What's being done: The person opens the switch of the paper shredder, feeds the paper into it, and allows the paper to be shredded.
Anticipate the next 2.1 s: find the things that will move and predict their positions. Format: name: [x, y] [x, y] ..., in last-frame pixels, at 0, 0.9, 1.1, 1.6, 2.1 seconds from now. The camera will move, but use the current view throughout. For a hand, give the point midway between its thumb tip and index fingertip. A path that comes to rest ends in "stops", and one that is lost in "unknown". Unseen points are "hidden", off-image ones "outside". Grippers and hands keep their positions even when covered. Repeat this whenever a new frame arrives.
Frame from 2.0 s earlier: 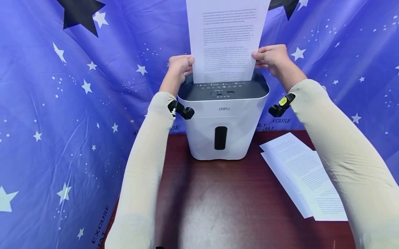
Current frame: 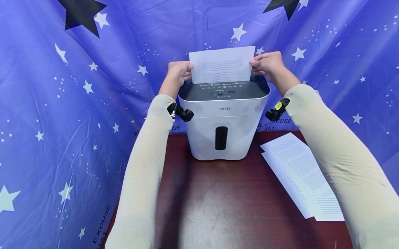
printed white paper sheet: [222, 67] [221, 78] [221, 78] hidden hidden
left hand: [199, 64] [200, 65] [200, 65] [202, 63] [214, 61]

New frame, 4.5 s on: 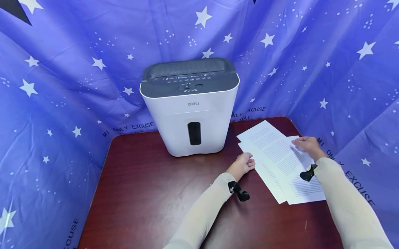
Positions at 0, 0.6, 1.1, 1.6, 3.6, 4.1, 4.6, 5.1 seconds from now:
printed white paper sheet: [276, 154] [273, 154] [264, 154] [263, 151] [261, 162] [261, 164] [261, 163] [263, 156]
printed white paper sheet: [264, 176] [262, 176] [252, 179] [257, 198] stops
printed white paper sheet: [302, 184] [298, 184] [289, 190] [291, 197] stops
left hand: [257, 155] [255, 156] [246, 156] [243, 155] unknown
right hand: [300, 143] [300, 152] [294, 156] [289, 159] [287, 163] [288, 165] [286, 165] [290, 161]

